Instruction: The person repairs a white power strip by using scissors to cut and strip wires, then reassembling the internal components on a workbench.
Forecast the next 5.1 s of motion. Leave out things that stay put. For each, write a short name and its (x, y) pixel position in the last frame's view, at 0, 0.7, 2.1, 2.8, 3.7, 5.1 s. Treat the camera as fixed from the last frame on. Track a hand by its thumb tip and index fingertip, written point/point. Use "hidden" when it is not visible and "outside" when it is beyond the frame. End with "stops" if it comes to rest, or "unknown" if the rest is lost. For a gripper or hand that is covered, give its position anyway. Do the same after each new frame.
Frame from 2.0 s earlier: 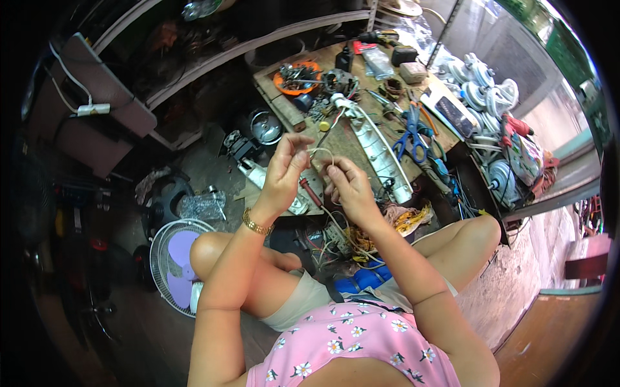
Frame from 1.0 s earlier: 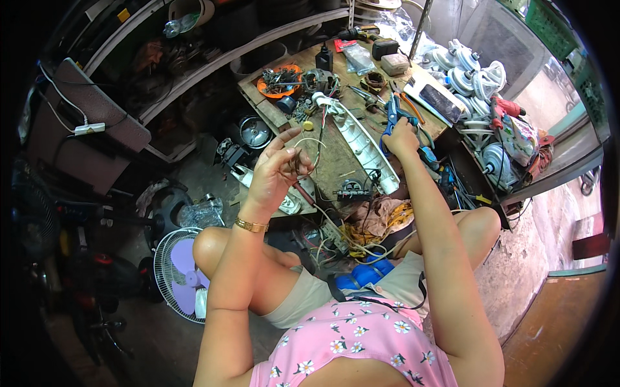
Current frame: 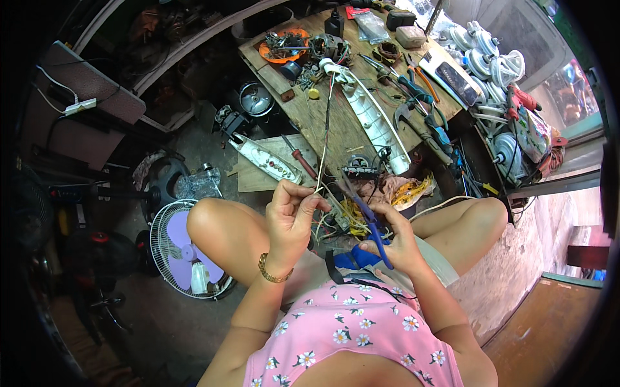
blue-handled scissors: (368, 215) (362, 221) (370, 215) (368, 223) (362, 210) (391, 173)
thin white wire lead: (321, 172) (334, 176) (342, 170) (337, 166) (333, 160) (344, 174)
left hand: (316, 196)/(313, 194) (334, 206)/(332, 207) (341, 200)/(345, 202) (342, 199)/(341, 197) (337, 192)/(339, 191) (314, 169)/(327, 172)
right hand: (358, 247)/(369, 208) (359, 248)/(369, 215) (383, 234)/(384, 208) (357, 252)/(365, 220) (362, 240)/(373, 210) (354, 211)/(368, 177)

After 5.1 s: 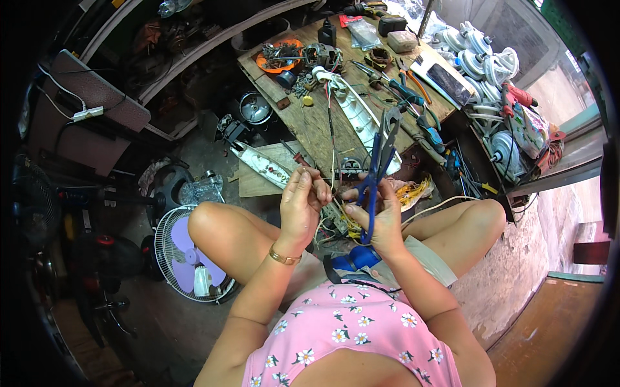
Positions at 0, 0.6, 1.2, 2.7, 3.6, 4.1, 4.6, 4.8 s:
blue-handled scissors: (375, 170) (335, 172) (386, 143) (379, 181) stops
thin white wire lead: (333, 174) (323, 184) (340, 162) (340, 147) (343, 143) stops
left hand: (304, 171)/(317, 173) (298, 178)/(311, 175) (344, 175)/(344, 173) (353, 172)/(351, 169) (349, 164)/(351, 165) (351, 167)/(353, 165) (352, 160)/(356, 162) (352, 161)/(354, 162)
right hand: (344, 210)/(358, 177) (336, 190)/(347, 167) (355, 168)/(374, 143) (382, 204)/(391, 182) (385, 199)/(390, 178) (391, 202)/(394, 182) (392, 201)/(394, 179) (391, 196)/(393, 175)

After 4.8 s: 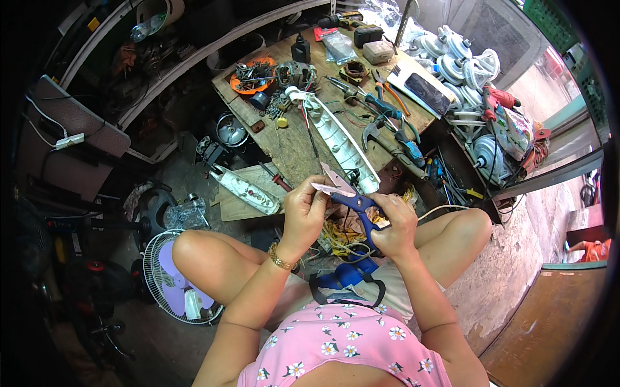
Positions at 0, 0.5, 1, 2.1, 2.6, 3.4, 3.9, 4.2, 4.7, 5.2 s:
blue-handled scissors: (355, 200) (351, 205) (359, 203) (353, 210) (355, 209) (359, 210) (357, 224) (378, 189) (388, 127) (382, 129)
thin white wire lead: (321, 167) (324, 168) (323, 173) (313, 174) (313, 174) (318, 175) (326, 173) (317, 168) (266, 180) (278, 179)
left hand: (327, 186)/(330, 186) (326, 190)/(330, 188) (319, 182)/(326, 185) (325, 193)/(327, 190) (330, 194)/(330, 194) (328, 197)/(331, 194) (334, 195)/(334, 194) (319, 185)/(325, 186) (258, 190)/(234, 144) (272, 185)/(256, 142)
right hand: (371, 217)/(371, 196) (349, 227)/(356, 207) (333, 219)/(347, 203) (359, 230)/(369, 208) (365, 228)/(371, 206) (377, 227)/(376, 207) (343, 243)/(353, 219) (363, 218)/(368, 194) (403, 139)/(408, 123) (285, 184)/(289, 175)

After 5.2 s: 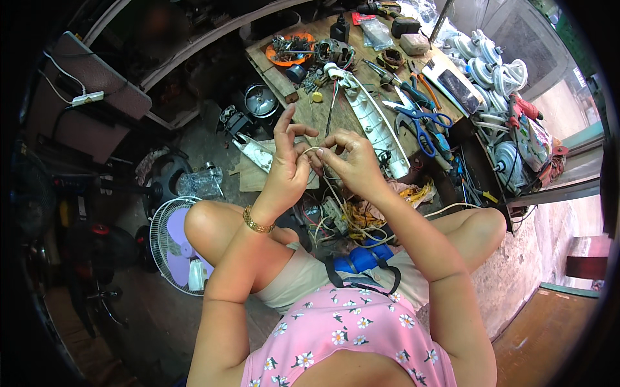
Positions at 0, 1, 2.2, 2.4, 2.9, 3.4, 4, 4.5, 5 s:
thin white wire lead: (314, 149) (340, 158) (354, 171) (353, 180) (353, 182) (353, 182) (360, 188) stops
left hand: (306, 154)/(297, 108) (337, 161)/(335, 163) (352, 175)/(345, 173) (351, 184)/(345, 184) (353, 186)/(348, 187) (354, 186)/(348, 186) (356, 192)/(354, 189) (361, 194)/(357, 193) (361, 194)/(358, 193)
right hand: (320, 156)/(324, 147) (351, 160)/(355, 156) (372, 167)/(371, 165) (393, 170)/(391, 168) (389, 179)/(389, 175) (389, 178)/(390, 174) (371, 186)/(374, 182) (372, 191)/(377, 189) (372, 193)/(374, 187)

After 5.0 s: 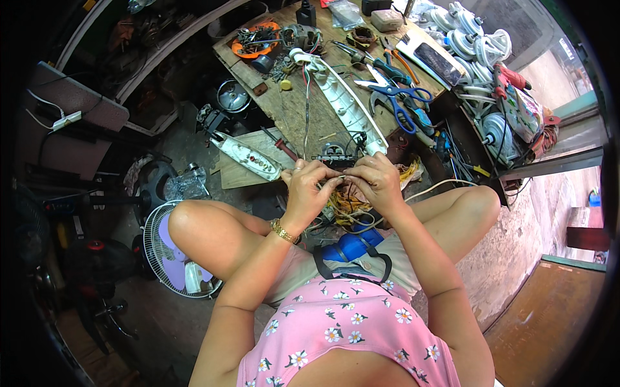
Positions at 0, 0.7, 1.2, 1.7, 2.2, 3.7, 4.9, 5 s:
thin white wire lead: (339, 176) (333, 167) (333, 166) (336, 164) stops
right hand: (350, 178)/(352, 171) (364, 161)/(363, 158) (363, 162)/(364, 158) (350, 158)/(343, 151) stops

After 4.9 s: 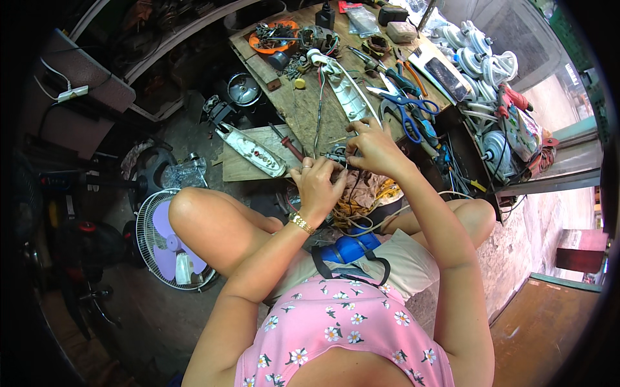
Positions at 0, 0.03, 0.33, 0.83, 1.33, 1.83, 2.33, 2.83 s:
thin white wire lead: (344, 167) (344, 167) (340, 168) (334, 147) (335, 147) (338, 169) stops
left hand: (344, 173)/(337, 172) (344, 173)/(337, 172) (343, 176)/(338, 173) (333, 156)/(332, 152) (335, 155)/(332, 151) (336, 176)/(336, 172) (340, 177)/(338, 174) (342, 176)/(339, 172)

